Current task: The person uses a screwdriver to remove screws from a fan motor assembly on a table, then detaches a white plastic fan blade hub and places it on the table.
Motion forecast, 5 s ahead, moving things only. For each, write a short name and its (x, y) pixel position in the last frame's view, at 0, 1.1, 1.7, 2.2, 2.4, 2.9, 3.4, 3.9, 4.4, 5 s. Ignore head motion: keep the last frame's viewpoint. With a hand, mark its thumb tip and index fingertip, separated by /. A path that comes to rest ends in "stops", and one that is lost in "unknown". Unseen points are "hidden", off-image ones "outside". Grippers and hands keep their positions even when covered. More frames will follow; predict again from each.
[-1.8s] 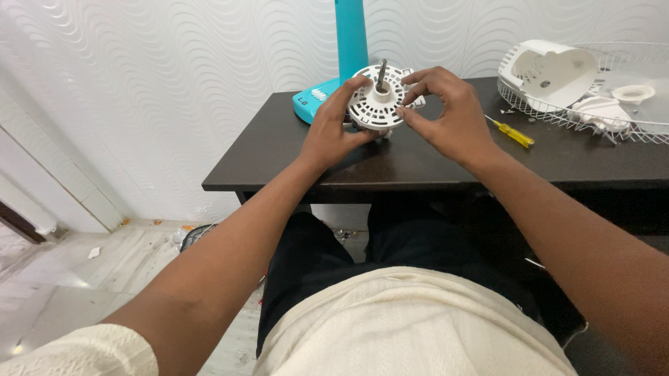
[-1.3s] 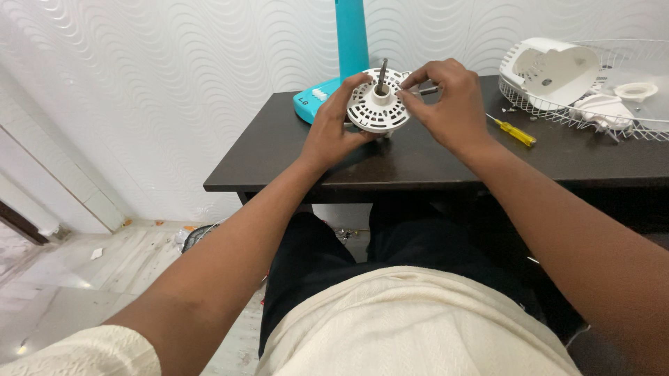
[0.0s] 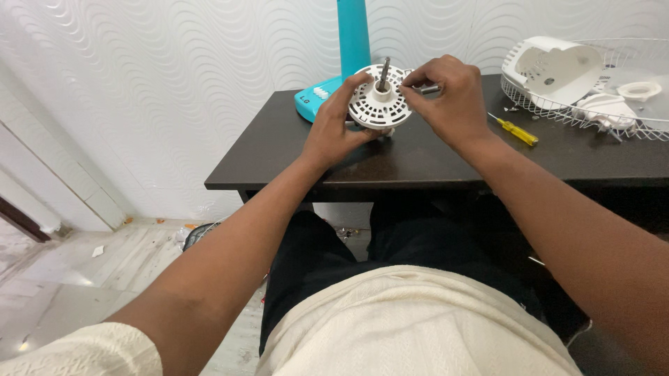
right hand: (403, 88)/(407, 83) (404, 85)/(408, 81) (402, 56)/(407, 49) (391, 77)/(394, 70) (392, 75)/(395, 69) (379, 36)/(375, 23) (369, 83)/(373, 70) (412, 93)/(413, 87) (410, 91)/(409, 84) (410, 99)/(409, 91)

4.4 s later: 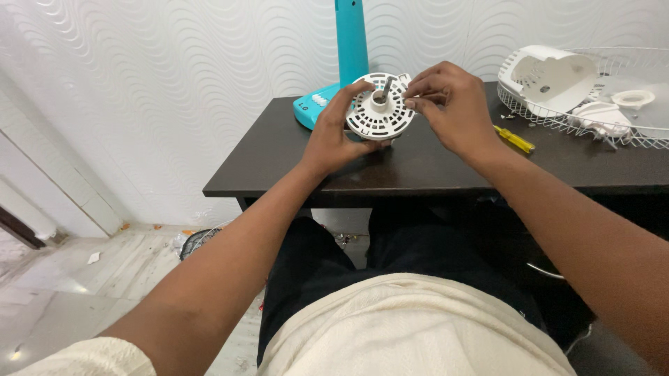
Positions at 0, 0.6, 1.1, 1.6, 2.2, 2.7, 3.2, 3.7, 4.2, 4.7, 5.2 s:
right hand: (406, 102)/(406, 95) (407, 110)/(406, 101) (399, 101)/(399, 92) (404, 91)/(400, 82) (396, 98)/(400, 91) (396, 101)/(401, 92) (398, 100)/(401, 88) (404, 97)/(401, 89) (404, 97)/(405, 91) (403, 96)/(399, 91) (398, 99)/(398, 91)

